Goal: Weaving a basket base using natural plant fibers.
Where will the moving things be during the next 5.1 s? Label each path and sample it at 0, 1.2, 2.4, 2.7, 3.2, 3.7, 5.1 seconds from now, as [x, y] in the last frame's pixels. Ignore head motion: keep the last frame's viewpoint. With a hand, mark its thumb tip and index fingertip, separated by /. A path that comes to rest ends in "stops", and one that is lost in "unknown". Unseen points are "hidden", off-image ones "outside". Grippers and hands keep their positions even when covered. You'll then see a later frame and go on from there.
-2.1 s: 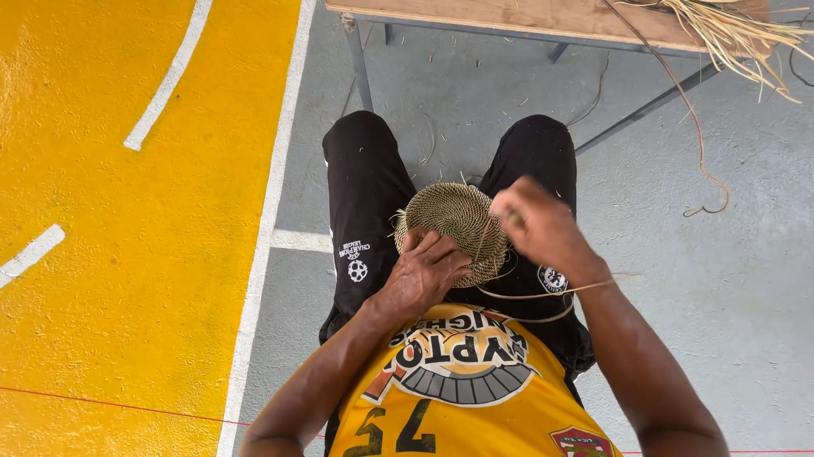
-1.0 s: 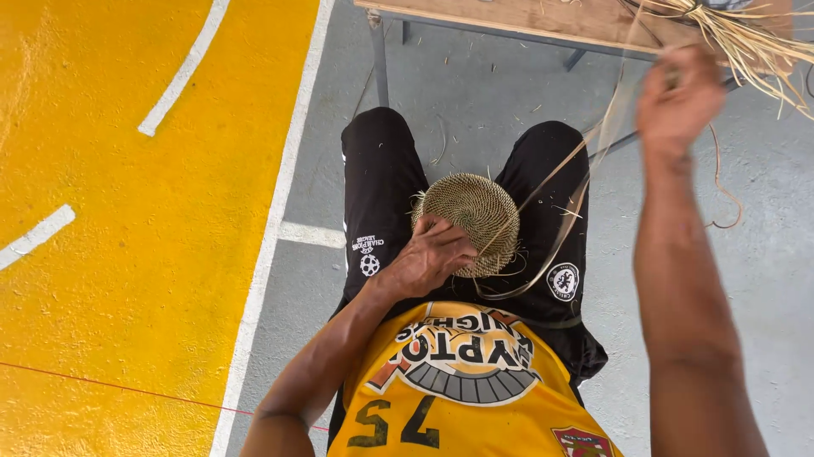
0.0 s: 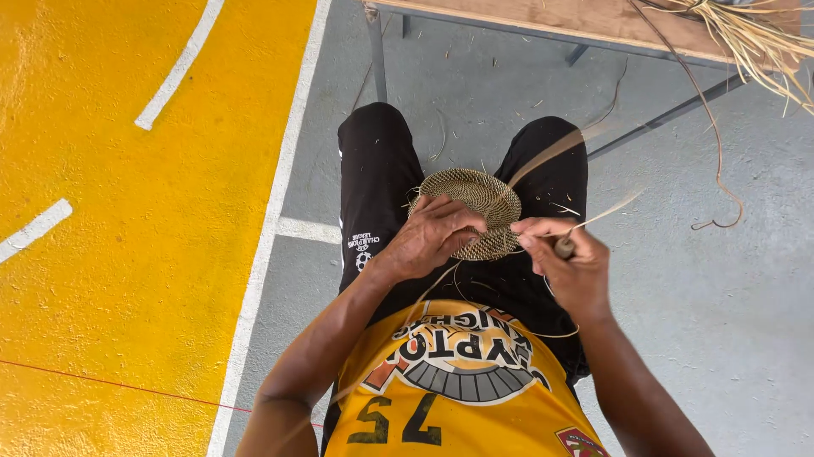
long thin fiber strand: [560, 146] [477, 284] [571, 91] [582, 66] [679, 134] [585, 291] hidden
awl with wooden handle and blue tip: [563, 248] [509, 227] [576, 152] [604, 122] [678, 177] [528, 229] hidden
left hand: [478, 240]/[483, 231] [472, 247]/[477, 238] [470, 255]/[477, 249] [467, 257]/[474, 252] [470, 262]/[470, 252] [467, 258]/[468, 248] [464, 246]/[468, 234]
right hand: [529, 237]/[533, 228] [485, 214]/[492, 208] [560, 128]/[575, 156] [590, 95]/[595, 123] [672, 120]/[648, 142] [505, 225]/[501, 208] unknown

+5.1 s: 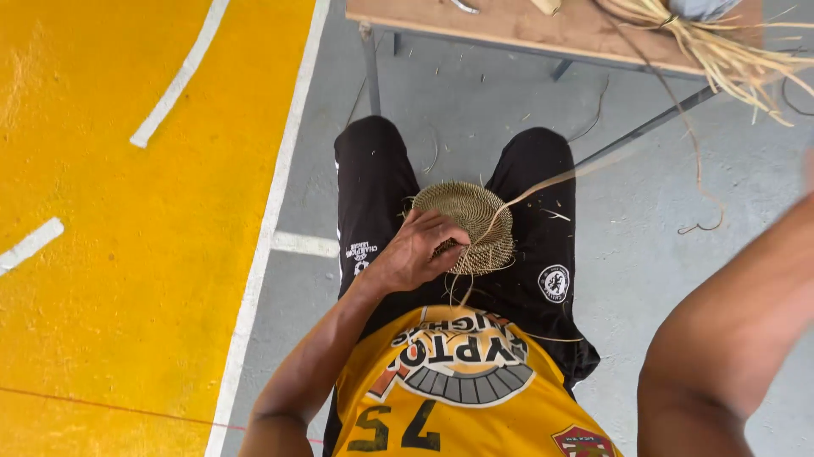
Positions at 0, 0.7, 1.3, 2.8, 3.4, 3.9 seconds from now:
long thin fiber strand: hidden [563, 123] [531, 147] [391, 221] [376, 233] [403, 248]
awl with wooden handle and blue tip: hidden [538, 256] [524, 255] [511, 267] [535, 247] [520, 249]
left hand: [458, 255]/[461, 244] [475, 234]/[476, 226] [470, 243]/[471, 237] [468, 257]/[470, 248] [463, 261]/[466, 253] [461, 261]/[463, 254]

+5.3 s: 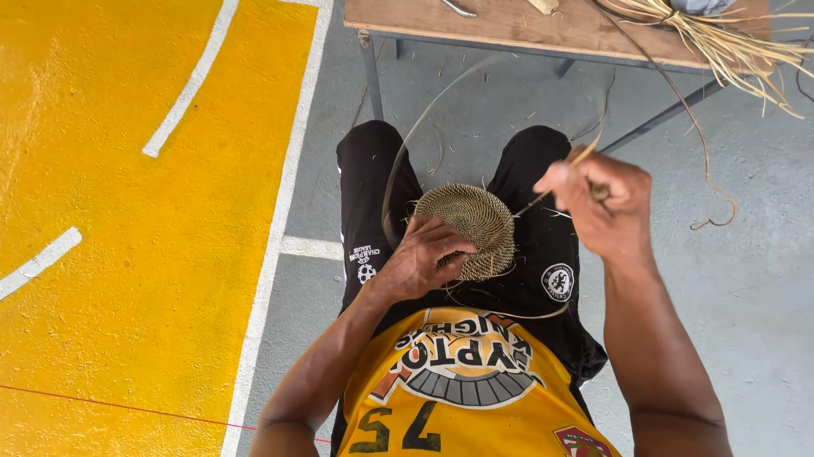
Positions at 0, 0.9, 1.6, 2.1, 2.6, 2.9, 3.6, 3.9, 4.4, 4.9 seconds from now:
long thin fiber strand: [534, 201] [581, 328] [584, 147] [546, 174] [551, 176] [548, 186] [558, 172] [478, 197] [527, 149] [533, 218]
awl with wooden handle and blue tip: [598, 193] [522, 238] [673, 204] [534, 265] hidden hidden hidden hidden [599, 164] [624, 216]
left hand: [462, 262]/[469, 253] [459, 260]/[465, 252] [463, 250]/[470, 244] [468, 241]/[474, 236] [467, 244]/[476, 237] [467, 245]/[474, 241] [457, 263]/[463, 257] [460, 262]/[465, 255] [458, 263]/[463, 260] [466, 268]/[468, 259]
right hand: [556, 171]/[547, 178] [495, 235]/[491, 227] [718, 163]/[722, 167] [503, 248]/[504, 236] [495, 251]/[494, 244] [485, 258]/[486, 247] [547, 177]/[550, 192] [478, 244]/[485, 237] [585, 145]/[588, 165] [593, 196]/[596, 163]

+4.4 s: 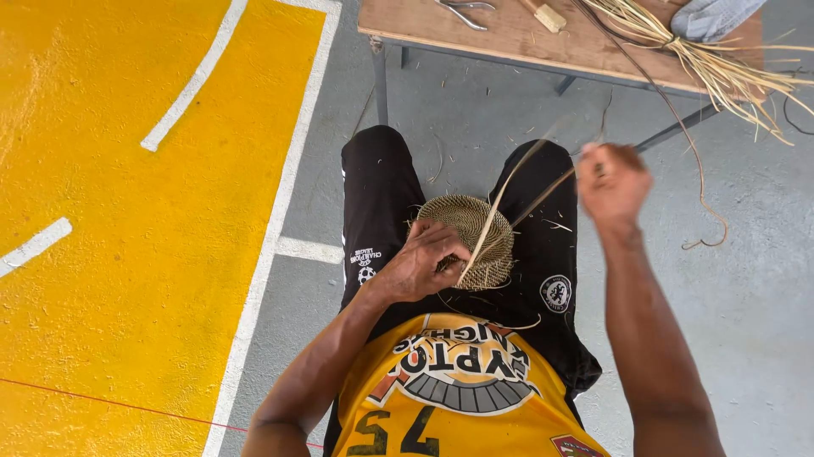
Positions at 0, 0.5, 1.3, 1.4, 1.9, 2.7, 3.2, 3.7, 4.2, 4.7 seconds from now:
round woven basket base: [463, 241] [463, 239] [460, 231] [461, 229] [461, 239] [467, 228] stops
long thin fiber strand: [528, 152] [534, 220] [493, 237] [551, 312] [580, 187] [555, 179] [554, 175] [554, 185] [490, 259] [471, 203]
awl with wooden handle and blue tip: [598, 170] [622, 219] [547, 223] [527, 245] [702, 149] [529, 272] [526, 267] [518, 259] [510, 251] [503, 244]
left hand: [457, 263]/[463, 260] [466, 268]/[467, 258] [464, 264]/[467, 256] [464, 263]/[467, 255] [459, 274]/[464, 263] [473, 243]/[475, 237] [473, 244]/[475, 239] [473, 247]/[475, 241] [466, 253]/[470, 246] [461, 256]/[467, 247]
right hand: [584, 150]/[586, 170] [593, 199]/[596, 167] [519, 215]/[514, 215] [498, 236]/[492, 232] [743, 73]/[725, 91] [499, 255]/[501, 247] [497, 252]/[496, 241] [487, 252]/[489, 245] [501, 210]/[509, 221] [475, 235]/[478, 227]

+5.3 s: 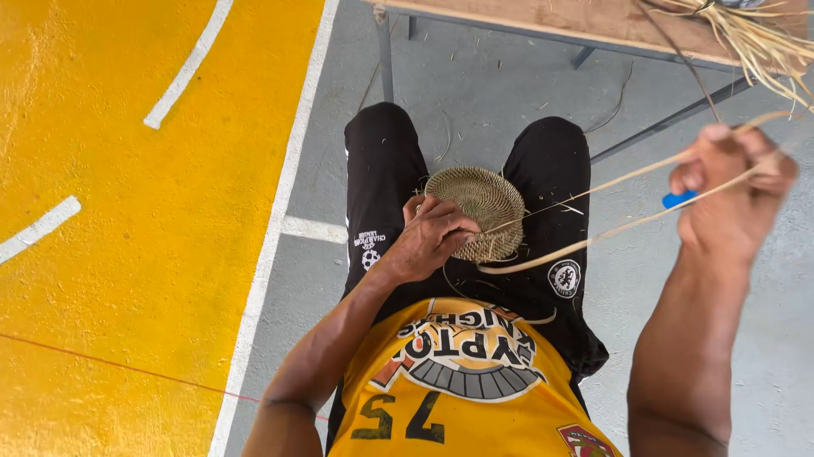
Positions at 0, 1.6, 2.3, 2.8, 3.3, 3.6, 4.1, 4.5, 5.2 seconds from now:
long thin fiber strand: [649, 169] [588, 189] [569, 157] [574, 141] [577, 147] [583, 143] [528, 164] [421, 101] [513, 119]
awl with wooden handle and blue tip: [693, 196] [782, 165] [558, 256] [553, 250] [546, 258] hidden hidden hidden [551, 222]
right hand: [701, 129]/[698, 143] [795, 102]/[778, 127] [520, 236]/[523, 227] [517, 232]/[519, 227] [512, 233]/[514, 226] [499, 233]/[504, 226] [549, 169]/[544, 176] [490, 218]/[496, 212] [514, 228]/[508, 212]

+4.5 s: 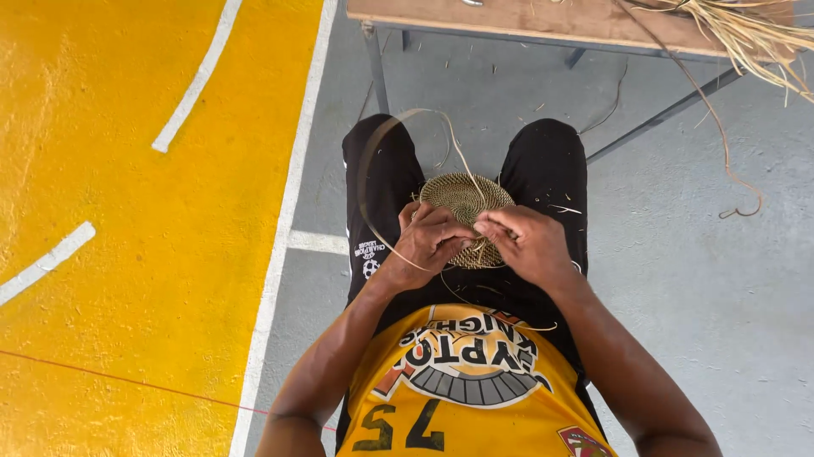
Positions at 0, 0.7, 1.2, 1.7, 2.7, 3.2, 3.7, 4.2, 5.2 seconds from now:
long thin fiber strand: [407, 114] [498, 126] [512, 209] [576, 172] [556, 174] [556, 179] [487, 272] [470, 276] [525, 201]
awl with wooden handle and blue tip: hidden [541, 224] [565, 201] [681, 168] [532, 262] [527, 244] [523, 230] [523, 227] [574, 184]
left hand: [467, 245]/[472, 240] [462, 244]/[475, 239] [463, 247]/[470, 243] [458, 250]/[463, 245] [468, 229]/[471, 228] [468, 230]/[470, 229] [461, 243]/[468, 236] stops
right hand: [482, 223]/[488, 218] [506, 232]/[499, 216] [524, 203]/[519, 201] [716, 122]/[719, 138] [499, 242]/[499, 233] [485, 244]/[486, 238] [492, 218]/[493, 215] [495, 218]/[502, 188] [550, 167]/[558, 189]

